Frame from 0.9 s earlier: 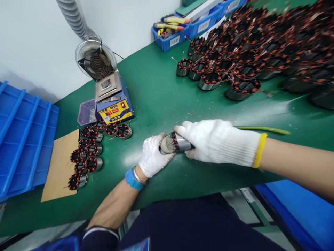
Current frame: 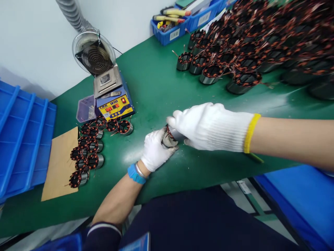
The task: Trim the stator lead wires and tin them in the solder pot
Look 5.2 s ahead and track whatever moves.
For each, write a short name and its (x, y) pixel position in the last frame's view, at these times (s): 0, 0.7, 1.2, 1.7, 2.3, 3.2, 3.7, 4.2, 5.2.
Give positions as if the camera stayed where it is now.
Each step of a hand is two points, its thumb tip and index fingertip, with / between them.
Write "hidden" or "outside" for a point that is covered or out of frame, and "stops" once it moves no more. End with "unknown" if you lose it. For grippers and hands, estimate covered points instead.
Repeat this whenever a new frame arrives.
copper-wound stator: (175, 132) (207, 119) (186, 132) (186, 134) (126, 65) (93, 53) (101, 66) (111, 47) outside
left hand: (175, 148)/(169, 132) (175, 148)/(169, 130) (175, 146)/(167, 129) (177, 146)/(167, 129) (183, 151)/(167, 126) (183, 146)/(171, 133) (183, 145)/(170, 135) (178, 143)/(169, 129) (169, 141)/(155, 125)
right hand: (188, 131)/(180, 124) (201, 130)/(194, 110) (189, 135)/(176, 134) (188, 137)/(176, 137) (126, 64)/(118, 61) (93, 68)/(97, 54) (97, 77)/(101, 63) (99, 55)/(105, 31) outside

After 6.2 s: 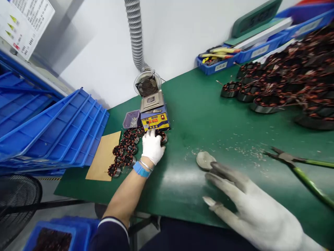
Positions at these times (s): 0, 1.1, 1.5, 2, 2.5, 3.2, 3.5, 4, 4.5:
small round flux cup: (206, 161) (206, 161) (206, 161) (206, 161) (190, 167) (189, 170) (193, 171) stops
copper-wound stator: (161, 138) (217, 183) (258, 216) outside (250, 190) (219, 182) (216, 183) (213, 175) (210, 171)
left hand: (163, 144)/(160, 138) (203, 164)/(196, 163) (235, 183)/(219, 191) (269, 175)/(223, 136) (191, 182)/(192, 148) (195, 179)/(188, 160) (195, 182)/(194, 161) stops

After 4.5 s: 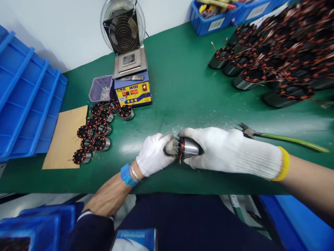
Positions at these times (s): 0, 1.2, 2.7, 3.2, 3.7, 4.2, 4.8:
copper-wound stator: (190, 148) (198, 134) (126, 33) (124, 19) (124, 49) (141, 22) outside
left hand: (174, 155)/(173, 138) (171, 154)/(170, 135) (168, 139)/(160, 122) (168, 137)/(162, 123) (168, 137)/(162, 123) (165, 135)/(161, 123) (160, 132)/(151, 122)
right hand: (190, 154)/(186, 141) (192, 142)/(194, 120) (131, 42)/(125, 27) (121, 36)/(127, 15) (113, 50)/(126, 42) (136, 3)/(138, 25) outside

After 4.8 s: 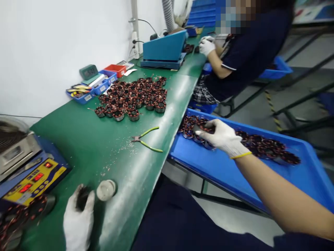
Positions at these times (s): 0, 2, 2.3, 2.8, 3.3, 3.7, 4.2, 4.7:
copper-wound stator: (41, 206) (94, 201) (114, 191) (117, 183) (121, 180) (117, 173) (114, 181) (108, 179)
left hand: (92, 190)/(83, 187) (100, 214)/(98, 205) (122, 220)/(103, 191) (103, 198)/(100, 205) unknown
right hand: (195, 132)/(205, 129) (123, 197)/(99, 171) (122, 193)/(101, 179) (120, 187)/(105, 171) (125, 186)/(111, 167) (121, 177)/(109, 162) (120, 181)/(106, 175) (116, 178)/(101, 175)

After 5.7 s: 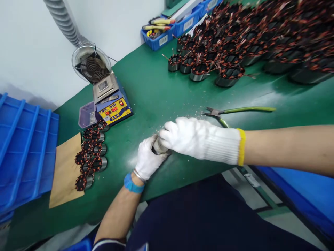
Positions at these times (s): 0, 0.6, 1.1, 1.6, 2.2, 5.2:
copper-wound stator: (166, 138) (164, 141) (160, 123) (101, 71) (99, 64) hidden
left hand: (169, 152)/(158, 137) (169, 150)/(159, 141) (169, 154)/(159, 137) (175, 160)/(159, 133) (175, 157)/(162, 135) unknown
right hand: (168, 137)/(168, 139) (160, 139)/(164, 139) (160, 115)/(162, 118) (95, 66)/(104, 68) (104, 76)/(102, 64) unknown

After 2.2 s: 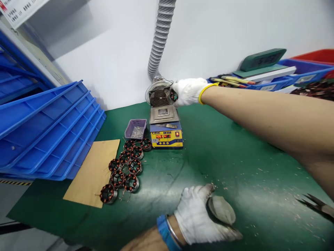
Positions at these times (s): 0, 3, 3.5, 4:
small round flux cup: (221, 211) hidden (207, 194) (203, 189)

